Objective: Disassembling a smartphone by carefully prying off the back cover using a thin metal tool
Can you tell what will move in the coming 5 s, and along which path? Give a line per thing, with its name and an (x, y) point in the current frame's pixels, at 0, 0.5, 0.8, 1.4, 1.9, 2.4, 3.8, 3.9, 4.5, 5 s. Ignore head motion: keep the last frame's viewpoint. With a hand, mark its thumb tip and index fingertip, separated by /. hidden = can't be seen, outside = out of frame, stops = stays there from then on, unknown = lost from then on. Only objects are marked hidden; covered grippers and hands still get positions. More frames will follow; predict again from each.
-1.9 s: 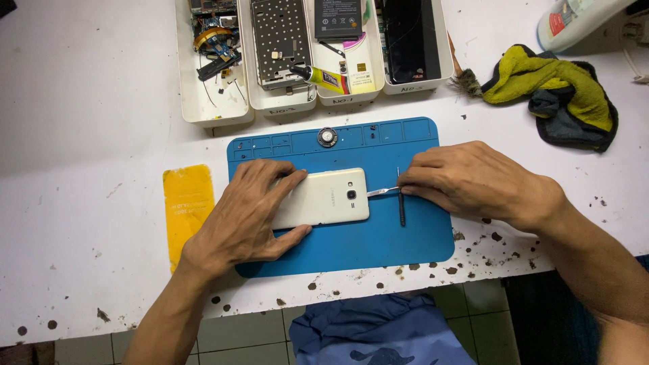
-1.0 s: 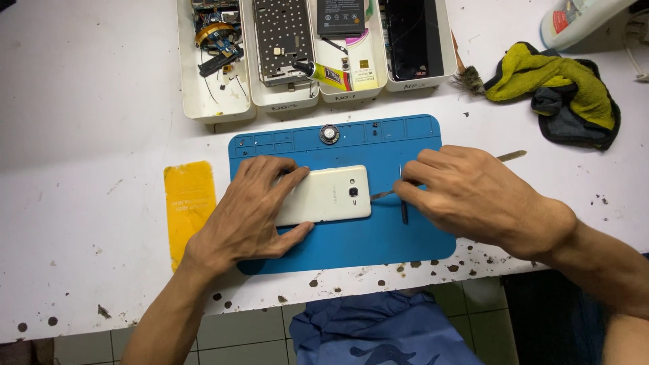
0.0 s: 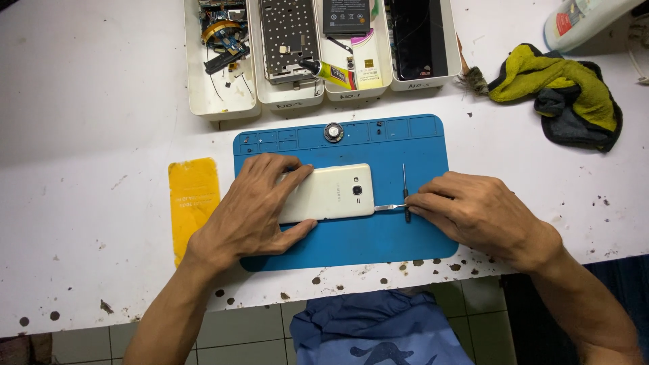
white smartphone: (315, 194) (322, 193) (324, 191) (325, 194) (323, 193) stops
thin metal pry tool: (452, 205) (454, 206) (450, 199) (457, 192) (457, 213) (459, 191) (432, 185) (430, 186) (420, 179) (417, 178)
left hand: (316, 224)/(310, 169) (319, 223)/(313, 168) (320, 223)/(314, 166) (317, 220)/(316, 171) (320, 222)/(309, 187) (314, 212)/(313, 183) (317, 223)/(309, 186) (318, 221)/(309, 186) (317, 208)/(325, 186) (317, 206)/(324, 184)
right hand: (413, 212)/(407, 201) (419, 212)/(410, 202) (420, 207)/(411, 199) (417, 200)/(416, 206) (420, 218)/(415, 205) (421, 199)/(418, 191) (386, 198)/(383, 188) (384, 200)/(381, 190) (386, 190)/(373, 181) (409, 173)/(371, 179)

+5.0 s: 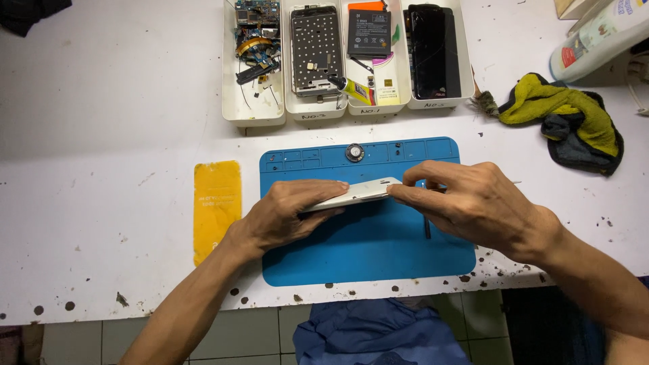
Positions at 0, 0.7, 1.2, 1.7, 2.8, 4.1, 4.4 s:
thin metal pry tool: (436, 190) (427, 189) (452, 189) (443, 188) (437, 180) (436, 185) (433, 185)
right hand: (427, 185)/(392, 188) (399, 189)/(375, 190) (416, 188)/(396, 188) (401, 197)/(393, 188) (410, 181)/(388, 181) (396, 196)/(386, 188) (392, 194)/(381, 187)

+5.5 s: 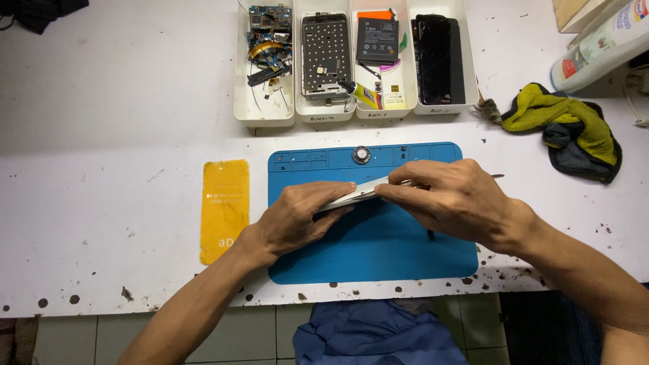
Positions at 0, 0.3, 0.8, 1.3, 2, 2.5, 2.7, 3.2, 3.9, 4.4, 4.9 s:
white smartphone: (354, 196) (354, 195) (353, 194) (354, 193) (358, 202) (361, 200) (358, 201) (357, 192) (344, 180) (349, 178) (362, 184)
thin metal pry tool: (428, 186) (426, 185) (427, 190) (429, 192) (436, 193) (442, 195) (441, 195) (445, 198) (437, 200) (457, 167) (451, 149)
left hand: (346, 206)/(358, 191) (345, 206)/(358, 193) (345, 203)/(356, 189) (346, 204)/(358, 189) (398, 178)/(397, 168) (408, 192)/(408, 167) (410, 196)/(406, 165) (403, 178)/(385, 143) (355, 155)/(325, 131) (329, 155)/(305, 145) (333, 163)/(312, 159)
right hand: (397, 188)/(384, 194) (391, 190)/(381, 196) (392, 189)/(376, 193) (396, 193)/(381, 195) (398, 200)/(388, 205) (405, 201)/(397, 208) (408, 201)/(394, 207) (418, 200)/(409, 207) (460, 222)/(435, 188) (444, 180)/(450, 157) (403, 170)/(392, 148)

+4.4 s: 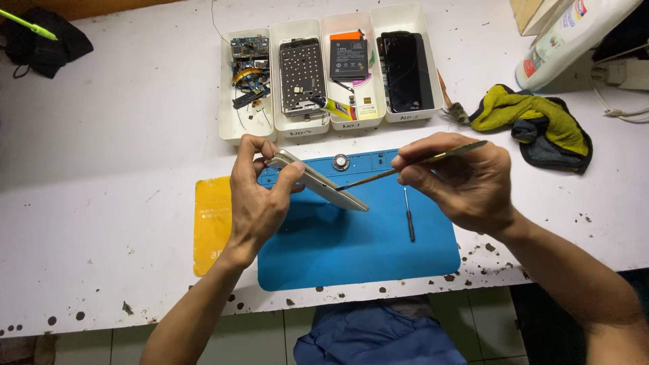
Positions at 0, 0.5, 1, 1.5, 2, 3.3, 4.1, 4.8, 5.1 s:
white smartphone: (319, 184) (334, 189) (339, 196) (337, 201) (343, 198) (350, 199) (347, 200) (350, 200) (352, 200)
thin metal pry tool: (411, 165) (407, 150) (385, 138) (364, 141) (384, 139) (406, 145) (397, 142) (377, 116) (376, 121)
left hand: (298, 164)/(277, 157) (305, 171)/(287, 170) (308, 184)/(292, 187) (304, 192)/(285, 199) (320, 201)/(312, 188) (323, 203)/(321, 190) stops
right hand: (401, 178)/(403, 156) (365, 172)/(355, 153) (359, 170)/(353, 145) (349, 178)/(331, 149) (364, 170)/(349, 142) (374, 176)/(374, 160) (362, 177)/(363, 165) (359, 150)/(363, 152) (359, 143)/(362, 152)

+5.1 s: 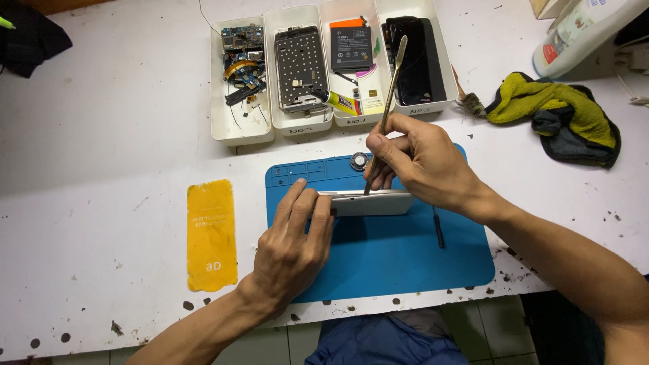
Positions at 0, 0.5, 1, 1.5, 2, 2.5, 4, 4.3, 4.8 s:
thin metal pry tool: (386, 116) (425, 124) (412, 142) (398, 112) (465, 122) (460, 126) (478, 109) (453, 125) (418, 115)
right hand: (368, 141)/(371, 150) (390, 171)/(389, 159) (383, 185)/(384, 171) (380, 144)/(381, 151) (415, 168)/(410, 153) (415, 171)/(411, 156) (434, 159)/(425, 148) (418, 171)/(412, 157) (401, 158)/(399, 155)

